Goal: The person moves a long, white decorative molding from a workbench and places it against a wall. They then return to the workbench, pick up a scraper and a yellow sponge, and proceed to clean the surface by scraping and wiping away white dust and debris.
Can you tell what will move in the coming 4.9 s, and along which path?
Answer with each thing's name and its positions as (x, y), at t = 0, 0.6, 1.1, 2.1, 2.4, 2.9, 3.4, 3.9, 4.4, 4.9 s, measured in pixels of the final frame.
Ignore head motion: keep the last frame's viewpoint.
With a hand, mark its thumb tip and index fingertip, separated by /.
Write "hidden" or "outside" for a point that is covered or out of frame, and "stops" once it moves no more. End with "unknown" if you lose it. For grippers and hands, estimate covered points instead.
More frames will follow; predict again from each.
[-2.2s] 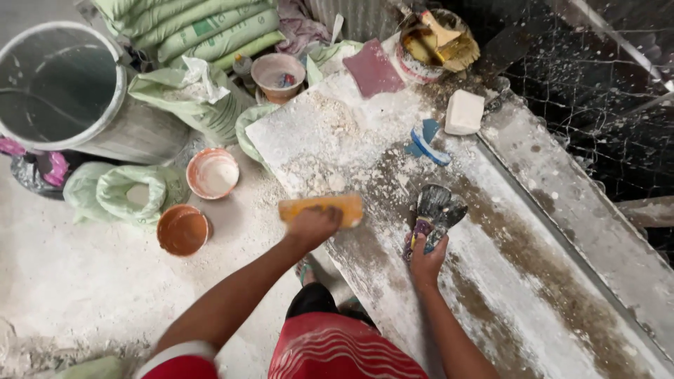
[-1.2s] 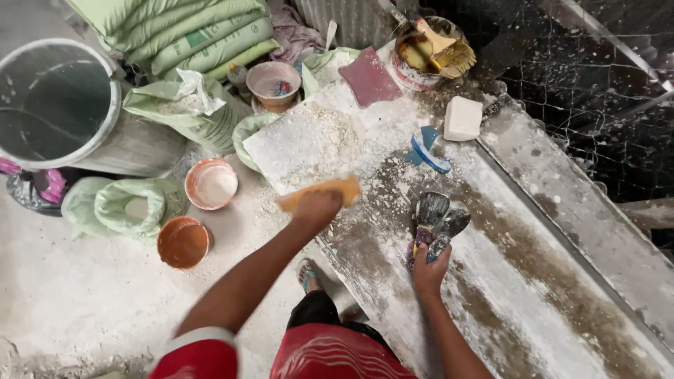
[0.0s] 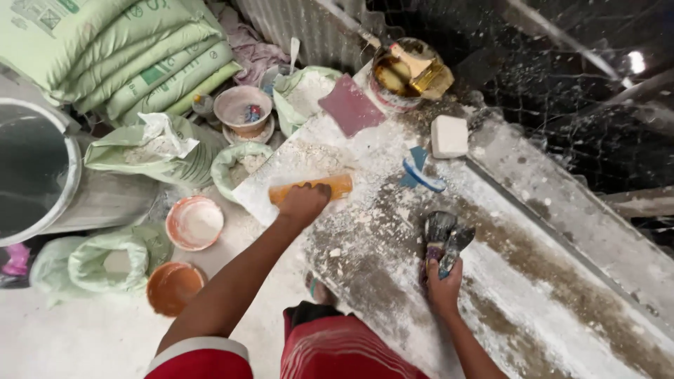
orange rectangular scraper: (311, 189) (360, 213) (341, 192) (303, 176) (311, 187) (309, 200) (309, 160) (283, 120) (291, 210) (304, 222)
bunch of dark putty knives: (445, 242) (445, 233) (447, 239) (447, 237) (448, 233) (447, 235) (445, 239) (446, 237) (352, 144) (357, 116)
left hand: (318, 202)/(322, 192) (379, 223)/(376, 204) (357, 187)/(349, 173) (317, 174)/(314, 160) (318, 188)/(313, 173) (318, 203)/(318, 186) (309, 146)/(303, 142) (283, 134)/(281, 130) (280, 200)/(271, 188) (302, 208)/(305, 191)
right hand: (432, 260)/(441, 255) (432, 251)/(447, 246) (431, 254)/(443, 249) (434, 253)/(444, 247) (436, 251)/(451, 246) (437, 250)/(451, 243) (436, 253)/(450, 249) (434, 251)/(448, 248) (358, 165)/(373, 155) (383, 147)/(393, 129)

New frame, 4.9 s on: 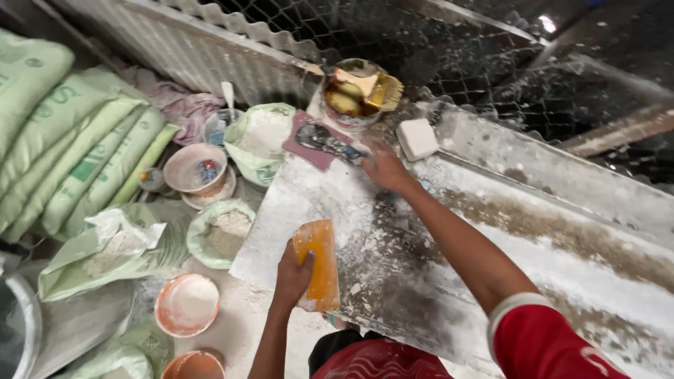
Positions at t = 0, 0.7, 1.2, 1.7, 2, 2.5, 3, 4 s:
orange rectangular scraper: (317, 265) (339, 224) (374, 243) (422, 250) (353, 245) (382, 264) (439, 294) (423, 338)
left hand: (310, 253)/(306, 234) (349, 211)/(355, 193) (374, 226)/(376, 206) (425, 238)/(431, 220) (360, 234)/(367, 215) (383, 256)/(389, 240) (440, 293)/(441, 274) (421, 358)/(428, 351)
right hand: (363, 163)/(365, 143) (491, 317)/(497, 304) (485, 310)/(492, 294) (479, 316)/(492, 302) (475, 327)/(490, 314) (483, 345)/(501, 335) (471, 369)/(451, 359) outside/(480, 378)

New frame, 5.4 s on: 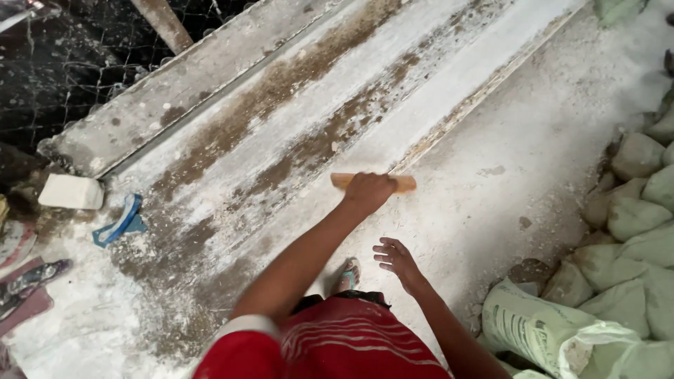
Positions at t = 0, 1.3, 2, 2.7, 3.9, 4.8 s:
orange rectangular scraper: (373, 182) (272, 255) (218, 283) (270, 199) (122, 226) (190, 205)
blue brush with flat blue scraper: (120, 221) (99, 221) (87, 222) stops
left hand: (382, 193)/(386, 191) (121, 233)/(115, 215) (215, 295)/(235, 282) (273, 216)/(280, 211) (107, 219)/(96, 207) (181, 198)/(175, 188)
right hand: (386, 245)/(381, 241) (300, 258)/(303, 253) (262, 287)/(259, 281) (302, 233)/(316, 211) (308, 219)/(322, 197) (305, 202)/(309, 184)

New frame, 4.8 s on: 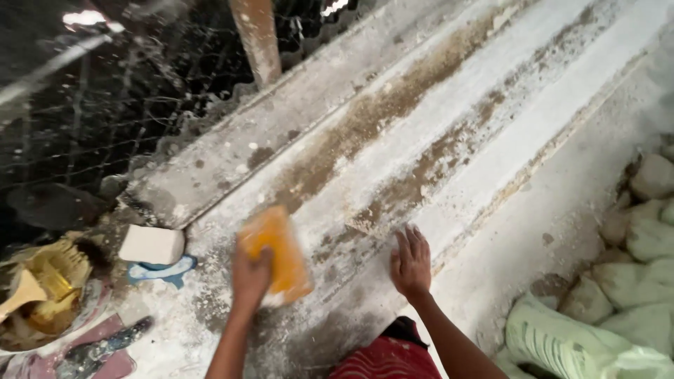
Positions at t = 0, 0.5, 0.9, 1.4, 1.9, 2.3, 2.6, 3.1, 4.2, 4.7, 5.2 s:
orange rectangular scraper: (276, 255) (372, 211) (314, 264) (361, 258) (446, 169) (327, 227) (423, 145) (359, 179) (384, 225) (397, 291) (431, 266)
left hand: (268, 248)/(258, 234) (362, 207)/(344, 191) (311, 262)/(295, 245) (354, 252)/(335, 240) (436, 164)/(414, 154) (314, 219)/(300, 213) (414, 135)/(395, 127) (352, 169)/(338, 164) (376, 217)/(359, 206) (399, 319)/(416, 293) (442, 284)/(449, 275)
right hand: (397, 252)/(400, 231) (403, 253)/(407, 231) (403, 255)/(405, 234) (445, 245)/(438, 228) (485, 172)/(477, 161) (480, 165)/(473, 151) (479, 167)/(475, 150) (497, 148)/(495, 132) (496, 146)/(495, 130) (494, 202)/(492, 188) (504, 275)/(504, 262)

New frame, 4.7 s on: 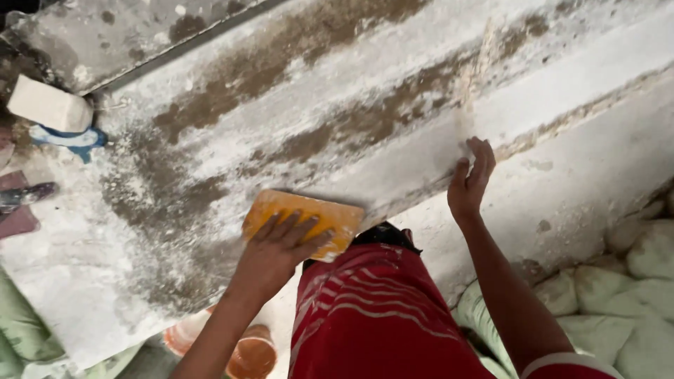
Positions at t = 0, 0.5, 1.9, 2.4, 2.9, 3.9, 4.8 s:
orange rectangular scraper: (303, 223) (366, 210) (489, 155) (567, 119) (413, 126) (565, 58) (541, 18)
left hand: (296, 251)/(323, 231) (370, 232)/(383, 225) (496, 169)/(503, 161) (562, 136)/(575, 130) (413, 146)/(432, 138) (572, 76)/(572, 78) (536, 38)/(548, 39)
right hand: (466, 157)/(472, 141) (447, 242)/(454, 229) (555, 185)/(546, 179) (550, 168)/(542, 160) (535, 117)/(528, 124) (547, 119)/(567, 128) (647, 31)/(650, 16)

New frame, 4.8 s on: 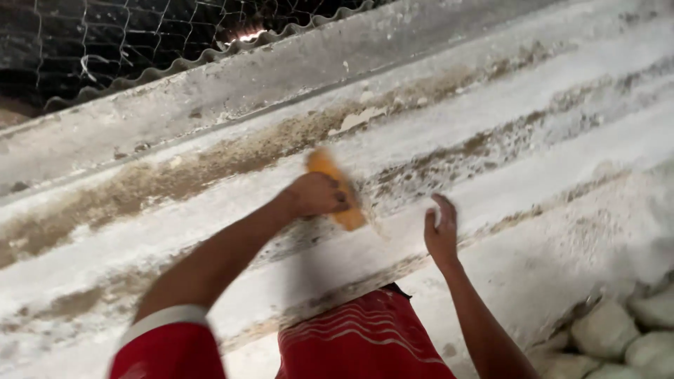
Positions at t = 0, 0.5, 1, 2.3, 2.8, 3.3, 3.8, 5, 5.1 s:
orange rectangular scraper: (336, 188) (271, 156) (318, 127) (327, 129) (388, 110) (461, 80) (369, 190) (385, 249) (389, 243)
left hand: (331, 205)/(346, 205) (268, 155)/(261, 138) (311, 115)/(298, 85) (322, 122)/(313, 96) (380, 101)/(370, 71) (456, 75)/(453, 41) (365, 181)/(344, 156) (395, 271)/(390, 263) (389, 265)/(386, 261)
right hand: (431, 209)/(435, 196) (449, 167)/(451, 150) (449, 163)/(453, 145) (465, 143)/(470, 126) (468, 144)/(471, 130) (471, 146)/(473, 133) (461, 146)/(472, 125) (473, 254)/(463, 247) (480, 256)/(472, 248)

